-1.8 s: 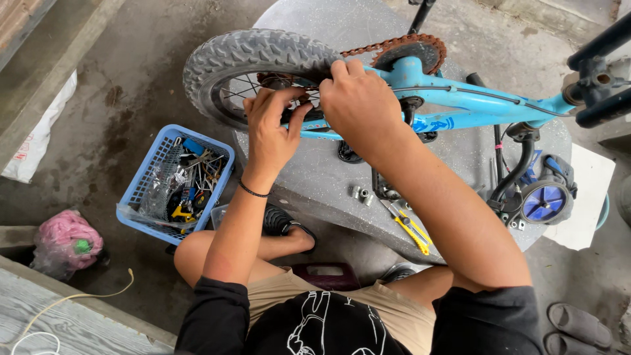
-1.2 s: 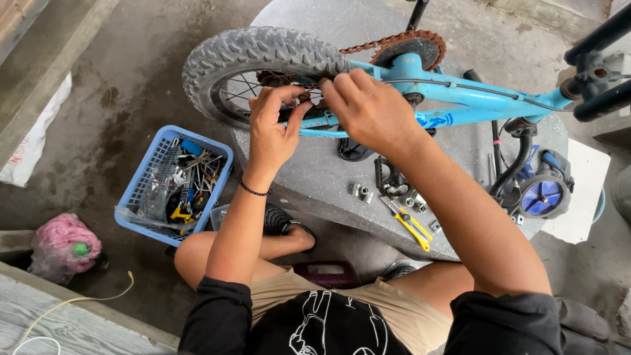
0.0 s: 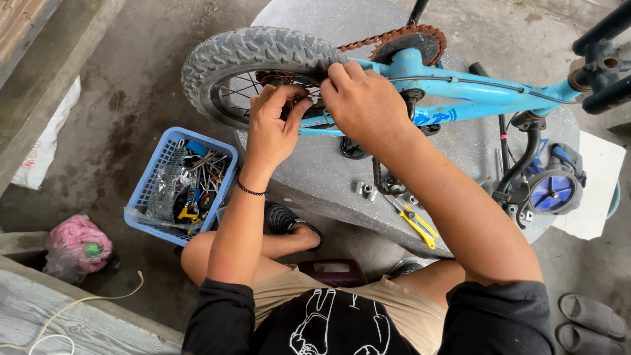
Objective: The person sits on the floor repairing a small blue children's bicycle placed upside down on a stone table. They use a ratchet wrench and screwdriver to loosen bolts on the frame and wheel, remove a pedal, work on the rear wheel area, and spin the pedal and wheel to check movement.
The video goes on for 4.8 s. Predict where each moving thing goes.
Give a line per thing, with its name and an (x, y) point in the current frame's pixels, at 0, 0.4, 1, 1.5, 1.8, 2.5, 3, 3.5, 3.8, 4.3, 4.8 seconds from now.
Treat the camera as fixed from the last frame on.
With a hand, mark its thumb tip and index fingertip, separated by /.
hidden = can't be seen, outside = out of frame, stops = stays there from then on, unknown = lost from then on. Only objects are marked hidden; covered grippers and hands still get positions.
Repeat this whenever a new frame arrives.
left hand: (310, 102)/(304, 94) (308, 99)/(301, 92) (306, 102)/(299, 94) (300, 144)/(281, 134) (334, 181)/(332, 179) (335, 182)/(334, 179) (328, 182)/(329, 180) (335, 184)/(334, 182) (326, 179)/(325, 177) (319, 177)/(318, 175) (284, 153)/(274, 140)
right hand: (337, 100)/(336, 90) (340, 106)/(332, 85) (334, 98)/(333, 91) (487, 200)/(537, 205) (476, 219)/(532, 231) (481, 215)/(501, 233) (480, 218)/(532, 224) (481, 218)/(513, 219) (469, 217)/(509, 218) (480, 216)/(536, 230) (480, 217)/(507, 226)

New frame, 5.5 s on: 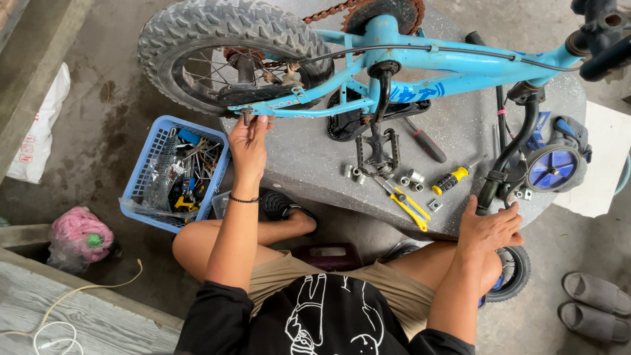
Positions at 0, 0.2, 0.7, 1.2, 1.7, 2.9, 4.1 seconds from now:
ratchet wrench with red and black handle: (418, 133) (418, 133) (418, 133) (418, 133) (418, 133) (418, 133) (465, 150)
left hand: (264, 113)/(268, 109) (264, 109)/(269, 107) (262, 107)/(268, 102) (260, 108)/(268, 101) (262, 106)/(269, 105) (290, 180)/(291, 173) (295, 188)/(296, 179)
right hand: (472, 196)/(516, 200) (473, 198)/(501, 203) (473, 195)/(503, 202) (474, 195)/(505, 200) (473, 195)/(509, 198) (414, 217)/(423, 210) (466, 165)/(474, 152)

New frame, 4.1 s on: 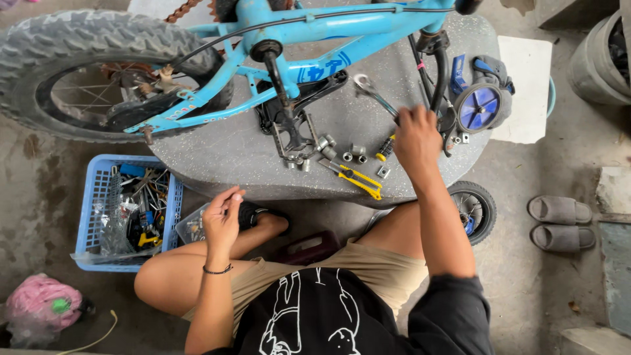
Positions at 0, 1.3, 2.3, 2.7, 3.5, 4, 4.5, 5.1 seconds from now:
ratchet wrench with red and black handle: (392, 111) (223, 193) (209, 190) (197, 192) (216, 189) (241, 178) (195, 191) (237, 181)
left hand: (240, 193)/(239, 183) (193, 136)/(202, 131) (191, 131)/(197, 132) (187, 133)/(186, 127) (188, 132)/(190, 128) (191, 134)/(191, 133) (188, 137)/(189, 134) (197, 135)/(198, 132)
right hand: (397, 126)/(400, 110) (200, 237)/(219, 185) (182, 233)/(203, 178) (173, 238)/(203, 181) (201, 225)/(215, 175) (235, 215)/(234, 166) (172, 221)/(202, 177) (226, 220)/(228, 169)

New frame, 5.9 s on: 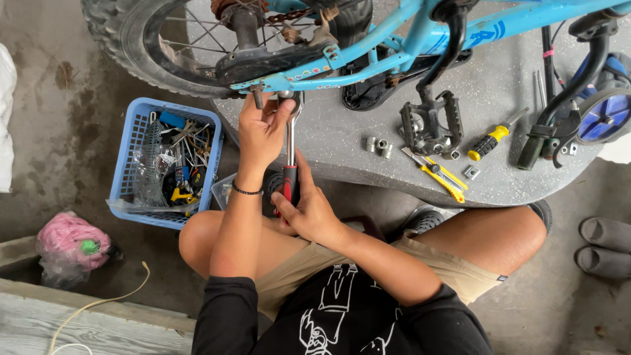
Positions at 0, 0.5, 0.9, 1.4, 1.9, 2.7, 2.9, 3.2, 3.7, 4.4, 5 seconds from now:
ratchet wrench with red and black handle: (291, 161) (319, 184) (330, 181) (313, 188) (338, 145) (346, 124) (344, 131) (301, 162) (316, 159) (342, 134) (285, 163)
left hand: (289, 104)/(283, 85) (295, 144)/(303, 124) (308, 149)/(313, 133) (299, 138)/(290, 121) (286, 101)/(279, 90) (282, 98)/(279, 93) (279, 100)/(277, 100) (275, 100)/(280, 93) (278, 103)/(275, 88) (279, 98)/(274, 85) (287, 103)/(290, 90)
right hand: (279, 201)/(301, 153) (325, 164)/(317, 165) (315, 167)/(336, 159) (309, 188)/(314, 165) (357, 171)/(342, 140) (397, 143)/(366, 118) (384, 156)/(364, 127) (296, 218)/(304, 176) (344, 203)/(331, 196) (383, 159)/(374, 142) (268, 229)/(263, 209)

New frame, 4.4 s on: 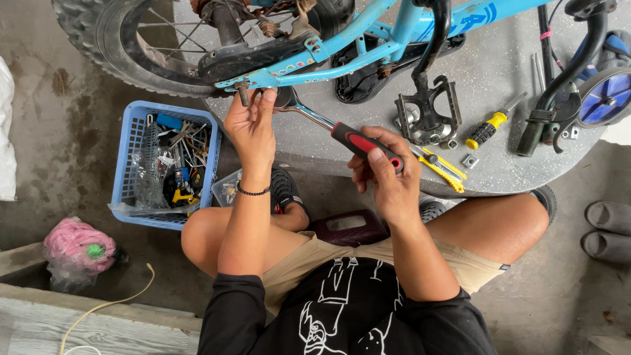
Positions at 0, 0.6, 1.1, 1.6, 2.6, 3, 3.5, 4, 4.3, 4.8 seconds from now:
ratchet wrench with red and black handle: (334, 128) (280, 160) (315, 147) (336, 123) (319, 150) (302, 125) (312, 125) stops
left hand: (270, 94)/(265, 82) (279, 99)/(281, 86) (265, 97)/(262, 86) (267, 94)/(262, 87) (278, 111)/(270, 101) (260, 93)/(251, 99) (238, 102)/(232, 86) (247, 100)/(245, 90) (254, 98)/(252, 95) (255, 89)/(254, 85)
right hand: (376, 152)/(367, 135) (265, 226)/(259, 207) (349, 192)/(330, 179) (387, 150)/(378, 130) (341, 184)/(337, 175) (296, 125)/(298, 109) (268, 90)/(265, 89) (266, 86)/(258, 92) (261, 80)/(257, 82) (337, 171)/(337, 169)

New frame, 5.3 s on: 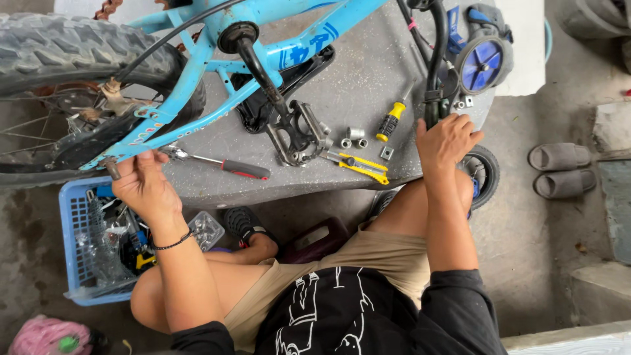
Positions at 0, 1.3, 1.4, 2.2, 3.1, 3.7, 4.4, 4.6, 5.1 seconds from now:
left hand: (144, 148)/(142, 140) (159, 146)/(160, 142) (158, 147)/(163, 143) (148, 149)/(157, 137) (152, 148)/(150, 137) (141, 153)/(145, 152) (146, 147)/(155, 148) (145, 148)/(155, 149) (144, 157)/(147, 149)
right hand: (420, 123)/(451, 123) (424, 133)/(467, 116) (426, 135)/(458, 122) (425, 133)/(459, 116) (405, 139)/(431, 126) (158, 151)/(156, 157) (155, 144)/(151, 142) (156, 145)/(153, 147) (155, 152)/(153, 146)

